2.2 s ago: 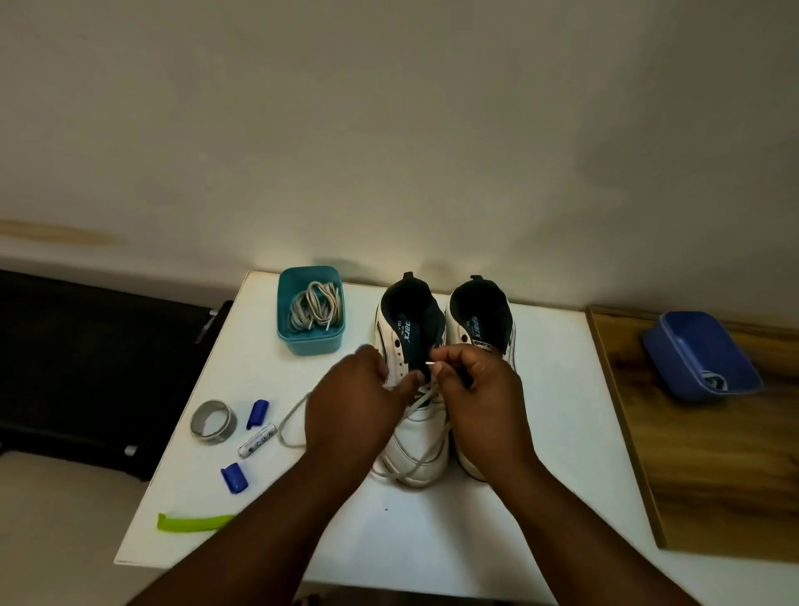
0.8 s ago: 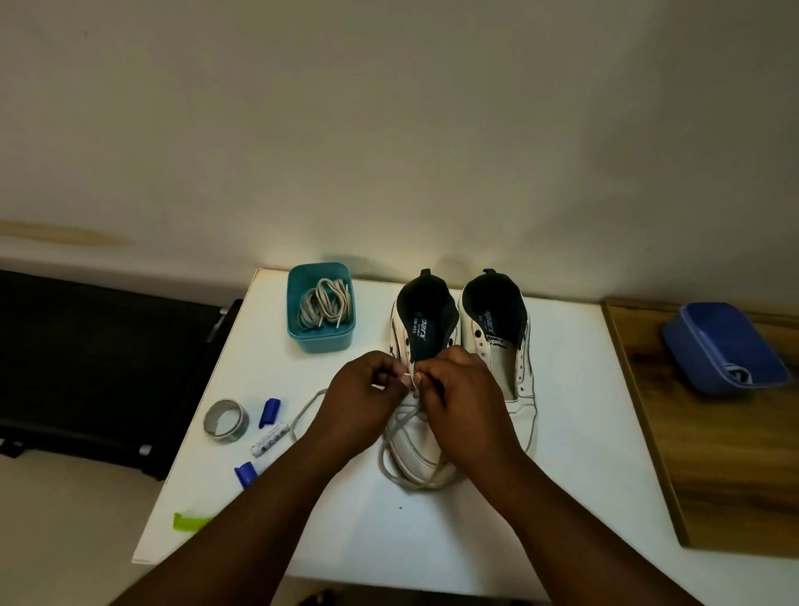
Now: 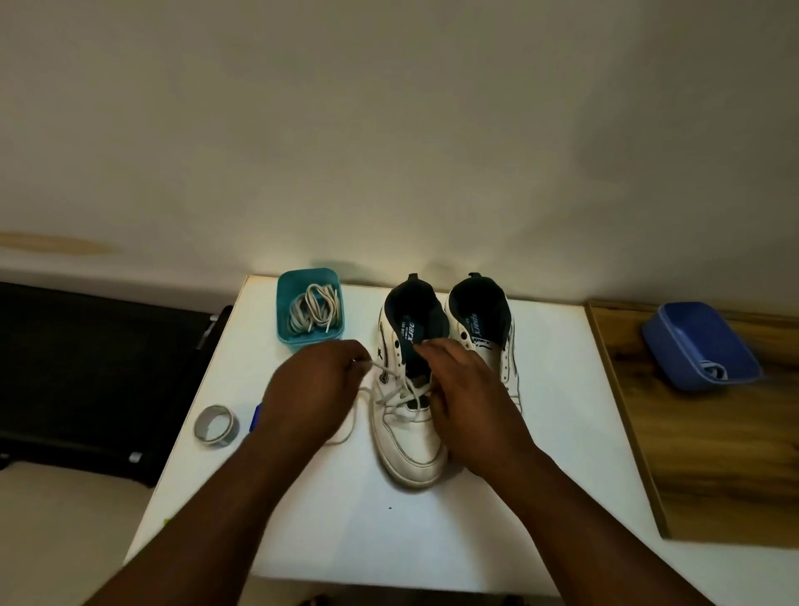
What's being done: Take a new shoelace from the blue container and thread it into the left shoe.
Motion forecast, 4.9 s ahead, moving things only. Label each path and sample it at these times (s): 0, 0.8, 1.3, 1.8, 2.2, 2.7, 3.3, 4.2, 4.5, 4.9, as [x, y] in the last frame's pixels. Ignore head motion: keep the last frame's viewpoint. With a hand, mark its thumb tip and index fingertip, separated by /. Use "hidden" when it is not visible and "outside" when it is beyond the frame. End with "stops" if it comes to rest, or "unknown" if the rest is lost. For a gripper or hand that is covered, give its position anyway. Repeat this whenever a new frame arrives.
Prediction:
white shoelace: [402, 394] [412, 390] [412, 389] [396, 386] [387, 381] [399, 384] [422, 392] [413, 390] stops
left hand: [362, 354]/[365, 353] [392, 378]/[383, 373] [397, 398]/[381, 388] [382, 333]/[420, 333] [363, 336]/[388, 336] [336, 344]/[357, 339] [418, 406]/[435, 333] [423, 374]/[423, 384] [405, 358]/[407, 372] [410, 356]/[411, 353]
right hand: [440, 392]/[417, 347] [437, 389]/[422, 378] [438, 389]/[424, 370] [369, 408]/[374, 399] [385, 404]/[388, 383] [443, 355]/[443, 362] [415, 402]/[424, 376] [426, 374]/[420, 374] [446, 365]/[455, 367] [430, 375]/[442, 390]

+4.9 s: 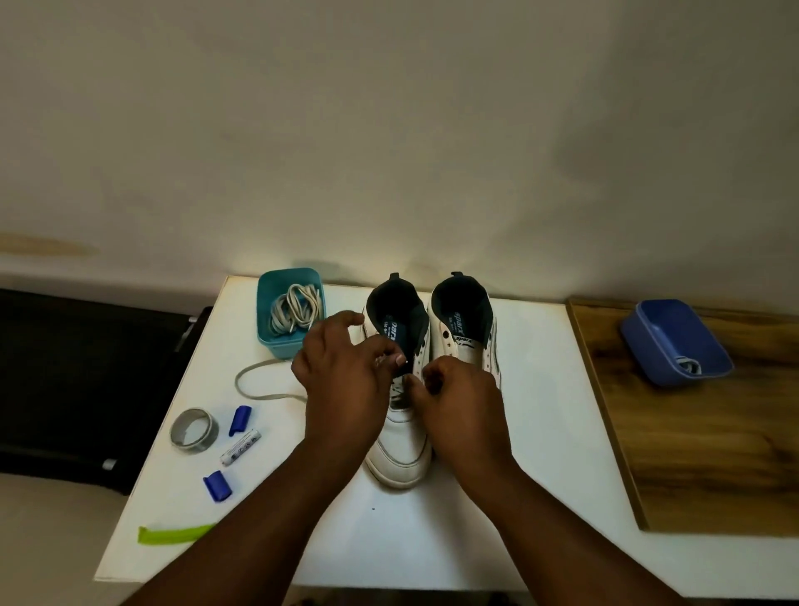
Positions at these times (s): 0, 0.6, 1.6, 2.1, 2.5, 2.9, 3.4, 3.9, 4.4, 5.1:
white shoelace: [398, 387] [413, 389] [413, 380] [409, 386] [409, 380] [399, 387] [398, 386] [388, 388] [375, 397] [384, 397]
left hand: [391, 355]/[393, 352] [407, 367]/[408, 367] [425, 395]/[402, 364] [421, 403]/[395, 368] [420, 402]/[399, 346] [369, 398]/[351, 370] [375, 389]/[363, 397] [358, 348]/[363, 325] [363, 358]/[360, 359] [389, 346]/[390, 338]
right hand: [412, 374]/[424, 388] [429, 377]/[419, 378] [617, 323]/[628, 311] [448, 374]/[443, 375] [522, 340]/[523, 329] [428, 362]/[425, 334] [419, 364]/[425, 337] [367, 414]/[365, 402] [389, 391]/[385, 385] [392, 370]/[389, 382]

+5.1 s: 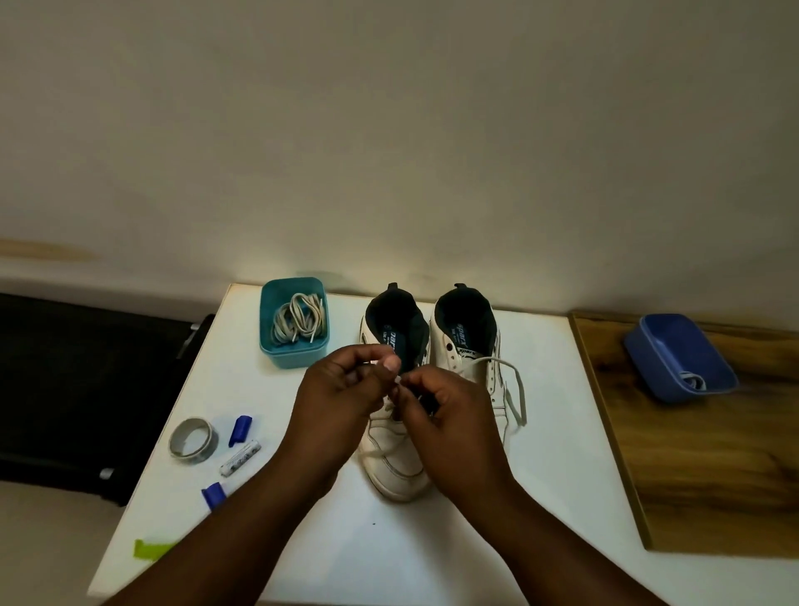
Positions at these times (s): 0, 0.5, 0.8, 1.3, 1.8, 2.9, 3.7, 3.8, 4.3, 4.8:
white shoelace: [388, 410] [398, 402] [412, 392] [417, 392] [420, 390] [419, 381] [410, 384] [411, 383] [444, 394] [416, 390]
left hand: [394, 359]/[395, 350] [384, 353]/[389, 337] [404, 371]/[409, 360] [404, 379]/[412, 371] [407, 372]/[407, 375] [430, 390]/[404, 358] [424, 392]/[398, 355] [423, 392]/[397, 355] [458, 392]/[443, 414] [411, 343]/[433, 363]
right hand: [397, 382]/[393, 394] [417, 376]/[431, 377] [428, 380]/[424, 388] [432, 384]/[422, 385] [429, 382]/[421, 382] [538, 328]/[568, 307] [448, 394]/[454, 382] [463, 389]/[465, 383] [504, 311]/[496, 295] [415, 369]/[420, 360]

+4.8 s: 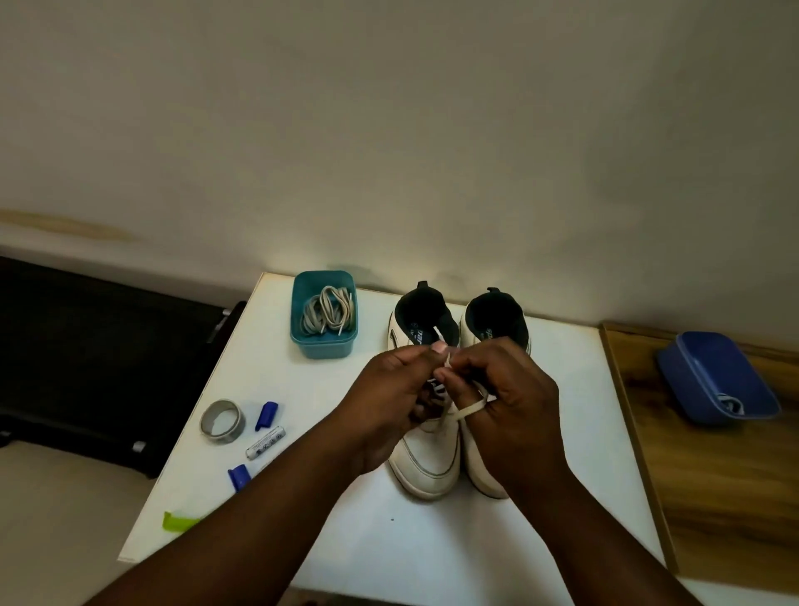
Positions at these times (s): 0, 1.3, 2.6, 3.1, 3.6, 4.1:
white shoelace: [446, 390] [425, 390] [419, 388] [421, 395] [423, 398] [421, 389]
left hand: [443, 343]/[464, 364] [405, 347]/[396, 363] [402, 357]/[406, 381] [412, 363]/[413, 383] [414, 381]/[415, 384] [328, 333]/[345, 326]
right hand: [447, 368]/[453, 360] [434, 393]/[439, 378] [438, 376]/[428, 367] [436, 388]/[428, 388] [434, 379]/[426, 335] [451, 378]/[436, 336]

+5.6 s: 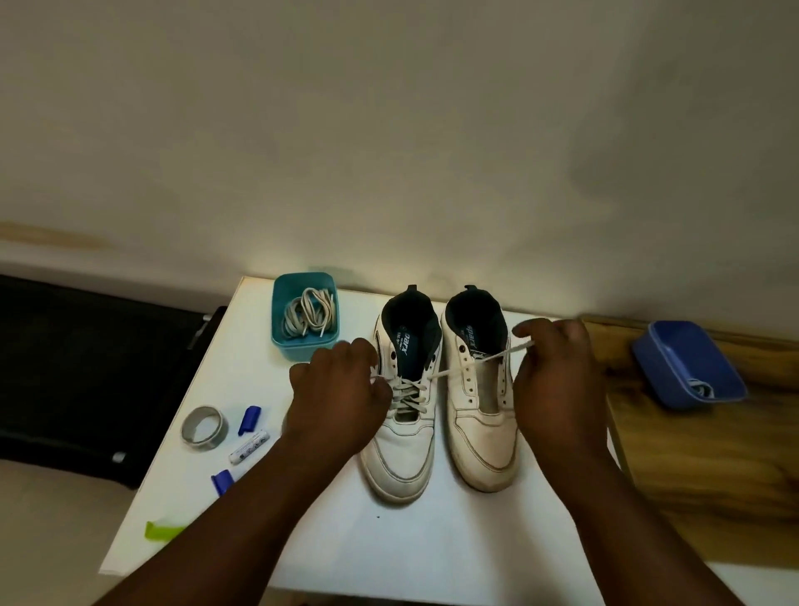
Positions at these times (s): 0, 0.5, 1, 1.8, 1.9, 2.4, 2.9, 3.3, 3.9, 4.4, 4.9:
white shoelace: [407, 391] [394, 384] [425, 376] [401, 389] [399, 390] [395, 393] [404, 390] [405, 389] [401, 388] [403, 392] [383, 399]
left hand: [379, 369]/[369, 355] [361, 315]/[390, 334] [429, 386]/[438, 405] [390, 374]/[390, 368] [389, 373]/[391, 367] [382, 362]/[392, 365] [315, 336]/[325, 331] [383, 356]/[379, 359] [378, 384]/[367, 377] [380, 350]/[387, 382] [341, 335]/[362, 338]
right hand: [534, 360]/[521, 330] [422, 410]/[409, 417] [430, 362]/[418, 365] [416, 369]/[413, 370] [413, 368]/[413, 375] [409, 371]/[403, 377] [436, 376]/[419, 351] [433, 376]/[419, 355] [432, 374]/[419, 345] [413, 356]/[416, 364] [380, 411]/[378, 391]

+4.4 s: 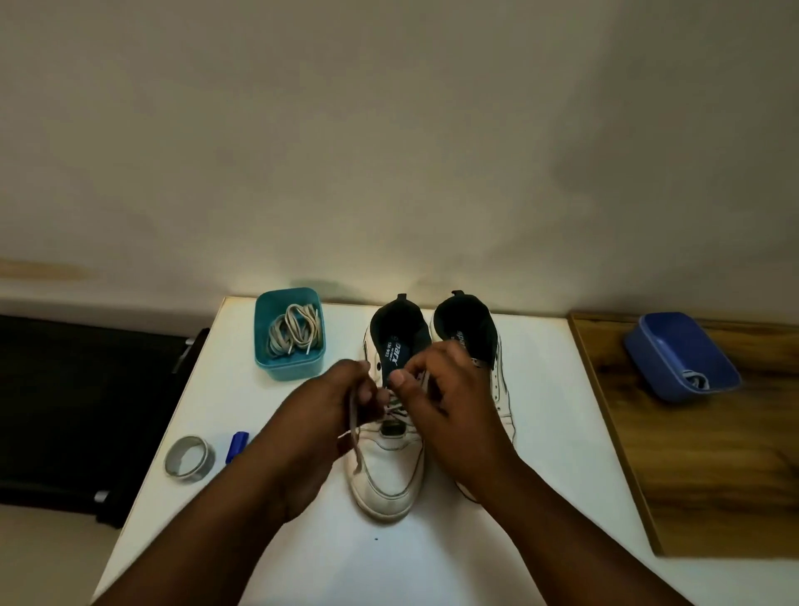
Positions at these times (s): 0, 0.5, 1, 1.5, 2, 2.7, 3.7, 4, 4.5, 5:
white shoelace: [390, 410] [371, 417] [394, 397] [393, 406] [395, 406] [406, 405] [405, 391] [401, 393] [401, 388] [396, 394]
left hand: [365, 367]/[372, 401] [324, 353]/[346, 355] [411, 389]/[418, 369] [362, 373]/[376, 391] [390, 362]/[398, 367] [406, 371]/[400, 342] [422, 398]/[406, 341] [416, 408]/[399, 337] [391, 389]/[357, 329] [362, 398]/[359, 399]
right hand: [399, 370]/[404, 378] [370, 430]/[366, 408] [394, 408]/[410, 389] [411, 384]/[432, 381] [420, 382]/[424, 402] [417, 380]/[410, 390] [504, 333]/[523, 305] [439, 389]/[435, 381] [489, 350]/[483, 347] [515, 344]/[556, 340]

